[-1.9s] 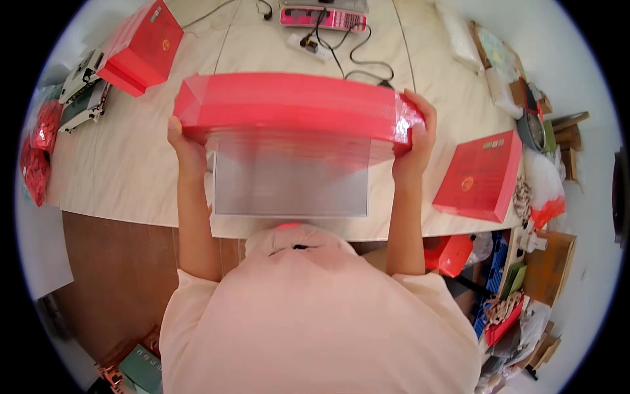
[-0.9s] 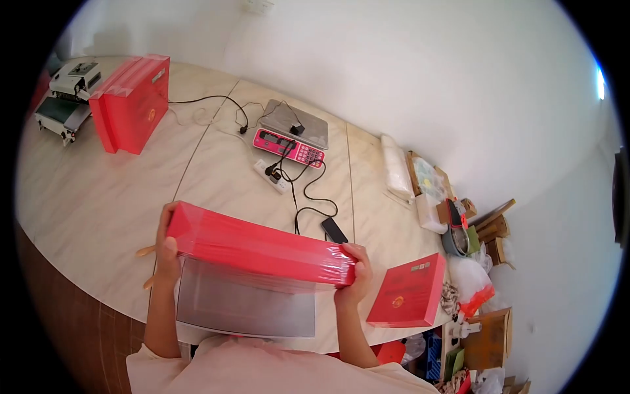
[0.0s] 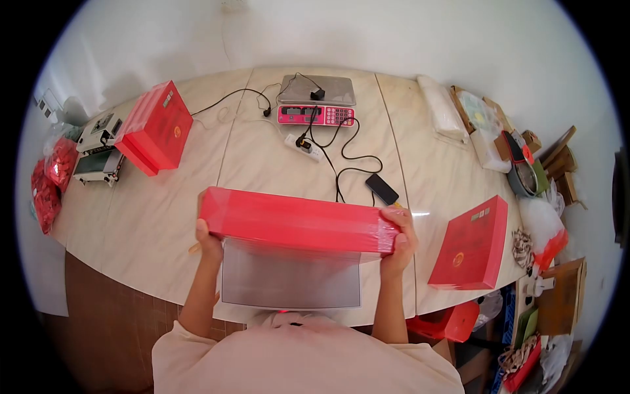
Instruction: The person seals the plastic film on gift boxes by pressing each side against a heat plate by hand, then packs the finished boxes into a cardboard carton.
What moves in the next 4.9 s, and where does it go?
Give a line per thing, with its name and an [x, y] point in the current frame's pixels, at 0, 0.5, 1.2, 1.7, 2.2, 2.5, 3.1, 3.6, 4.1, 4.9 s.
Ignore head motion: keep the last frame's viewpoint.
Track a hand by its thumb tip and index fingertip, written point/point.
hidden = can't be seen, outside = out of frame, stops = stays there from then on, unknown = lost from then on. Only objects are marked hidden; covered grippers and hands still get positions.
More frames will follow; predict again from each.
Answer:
red film-wrapped gift box: [297, 225] [276, 234] [235, 251] [215, 259] [271, 249] [276, 255] [281, 257] [279, 258] [278, 250] [257, 245]
left hand: [192, 219]/[210, 199] [185, 221]/[207, 191] [182, 263]/[191, 256] [171, 273]/[186, 256] [179, 265]/[195, 246] [168, 247]/[180, 222] [185, 238]/[184, 204] [185, 236]/[187, 203] [181, 231]/[194, 207] [167, 236]/[178, 202]
right hand: [405, 236]/[384, 213] [385, 236]/[370, 213] [255, 248]/[237, 197] [259, 275]/[252, 194] [348, 259]/[349, 242] [353, 260]/[376, 201] [380, 241]/[373, 200] [380, 240]/[373, 199] [384, 224]/[368, 201] [367, 236]/[352, 209]

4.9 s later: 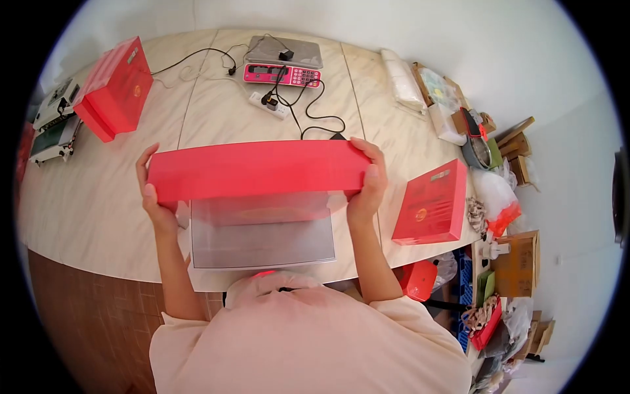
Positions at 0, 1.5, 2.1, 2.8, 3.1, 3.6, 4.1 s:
red film-wrapped gift box: [259, 179] [243, 188] [203, 205] [216, 191] [259, 192] [278, 192] [278, 182]
left hand: [147, 181]/[156, 146] [129, 187]/[160, 155] [172, 213]/[177, 216] [112, 213]/[118, 196] [155, 201]/[161, 187] [186, 173]/[179, 140] [183, 175]/[177, 141]
right hand: [374, 165]/[353, 143] [360, 187]/[345, 159] [239, 210]/[208, 155] [310, 209]/[321, 139] [336, 210]/[340, 201] [381, 169]/[376, 137] [375, 171]/[362, 147]

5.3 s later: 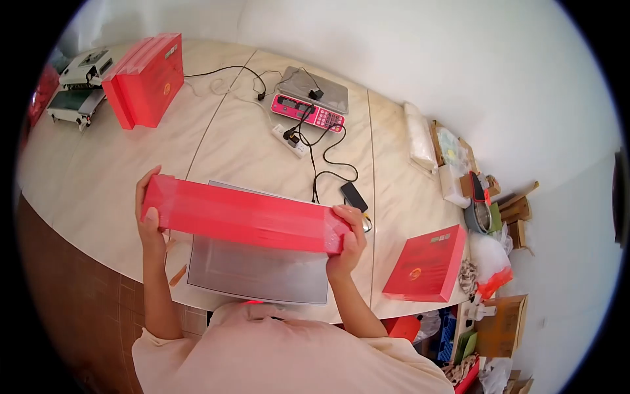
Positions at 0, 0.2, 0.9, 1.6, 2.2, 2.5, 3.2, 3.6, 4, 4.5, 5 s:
red film-wrapped gift box: [248, 219] [254, 217] [304, 229] [228, 220] [248, 222] [331, 231] [373, 245] [314, 222] [296, 254] [272, 270] [270, 263]
left hand: [152, 205]/[159, 168] [150, 199]/[158, 165] [225, 200]/[226, 165] [140, 221]/[160, 204] [164, 253]/[171, 225] [214, 247]/[237, 237] [321, 314]/[315, 280] [226, 214]/[254, 200] [192, 225]/[215, 217] [213, 251]/[210, 231] [220, 242]/[216, 223]
right hand: [350, 233]/[336, 210] [346, 234]/[332, 209] [401, 249]/[386, 225] [282, 241]/[274, 191] [349, 272]/[386, 207] [447, 282]/[443, 244] [426, 291]/[417, 273] [330, 331]/[368, 305] [386, 305]/[377, 261] [334, 273]/[331, 259] [324, 270]/[327, 256]

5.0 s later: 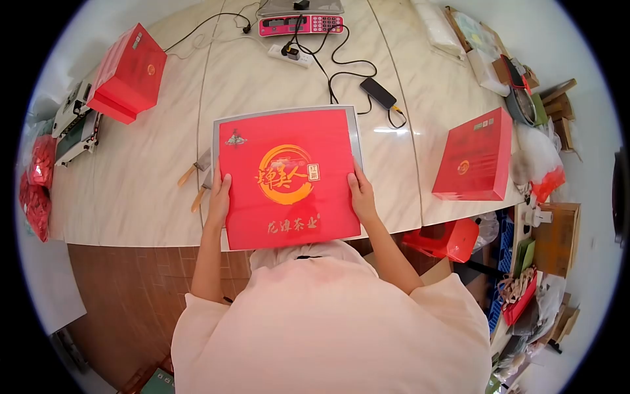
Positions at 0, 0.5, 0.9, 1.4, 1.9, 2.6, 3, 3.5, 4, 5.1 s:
red film-wrapped gift box: [288, 179] [287, 183] [293, 173] [291, 134] [289, 133] [293, 188] [294, 160] [283, 185] [274, 135] [287, 173]
left hand: [231, 174]/[225, 157] [225, 206]/[222, 190] [218, 185]/[221, 171] [224, 149]/[220, 140] [221, 162]/[214, 148] [218, 203]/[221, 189] [225, 175]/[227, 164] [220, 191]/[223, 179] [166, 178]/[188, 152] [213, 181]/[214, 172]
right hand: [351, 173]/[352, 157] [352, 177]/[348, 162] [353, 167]/[352, 152] [349, 129]/[349, 120] [354, 139]/[357, 123] [353, 193]/[351, 177] [355, 155]/[357, 141] [348, 185]/[350, 170] [402, 143]/[379, 128] [364, 164]/[357, 158]

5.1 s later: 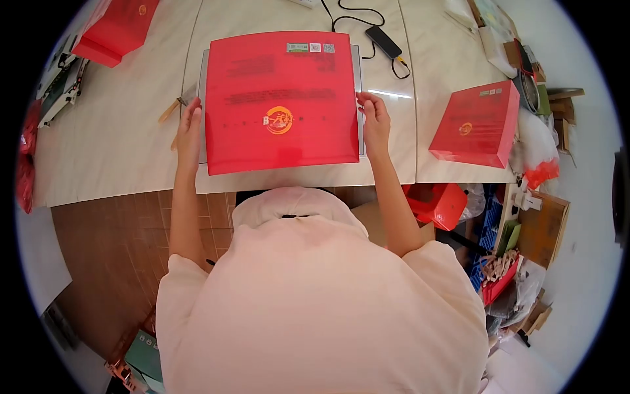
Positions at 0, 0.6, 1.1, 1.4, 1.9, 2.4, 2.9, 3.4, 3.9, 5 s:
red film-wrapped gift box: [282, 101] [346, 104] [324, 100] [265, 104] [261, 94] [270, 79] [266, 108] [261, 150] [271, 93] [260, 77]
left hand: [197, 108]/[199, 100] [287, 100]/[277, 86] [253, 99]/[245, 86] [200, 114]/[196, 101] [198, 97]/[194, 83] [206, 91]/[189, 74] [207, 121]/[196, 101] [183, 156]/[188, 135] [199, 103]/[202, 86] [175, 77]/[186, 61]
right hand: [368, 100]/[361, 94] [418, 121]/[402, 120] [404, 106]/[399, 103] [339, 108]/[342, 95] [337, 88]/[339, 79] [358, 83]/[360, 69] [346, 117]/[349, 101] [358, 153]/[352, 136] [354, 97]/[350, 85] [371, 77]/[348, 69]

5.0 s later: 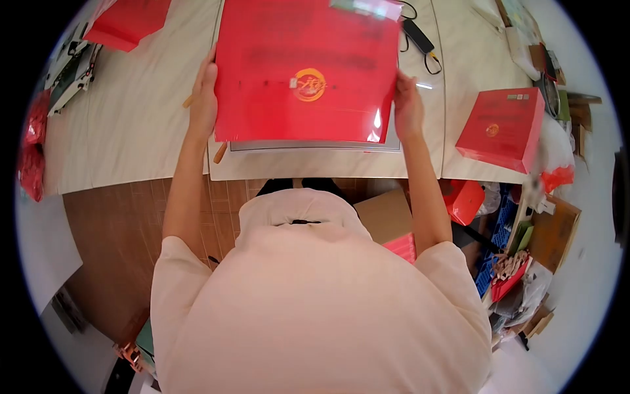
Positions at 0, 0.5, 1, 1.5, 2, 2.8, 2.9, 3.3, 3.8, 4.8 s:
red film-wrapped gift box: [307, 67] [329, 88] [321, 135] [321, 139] [321, 146] [333, 165] [340, 171] [379, 191] [381, 267] [310, 183]
left hand: [214, 61]/[224, 44] [196, 97]/[225, 82] [238, 170]/[247, 154] [254, 181]/[259, 180] [256, 189]/[264, 187] [281, 216]/[267, 192] [285, 231]/[269, 200] [286, 251]/[281, 203] [305, 272]/[303, 200] [266, 181]/[296, 178]
right hand: [417, 77]/[392, 65] [438, 110]/[430, 96] [410, 160]/[397, 151] [401, 169]/[389, 170] [401, 172]/[392, 171] [404, 194]/[390, 189] [410, 210]/[397, 195] [447, 243]/[434, 219] [370, 340]/[452, 332] [274, 187]/[280, 159]

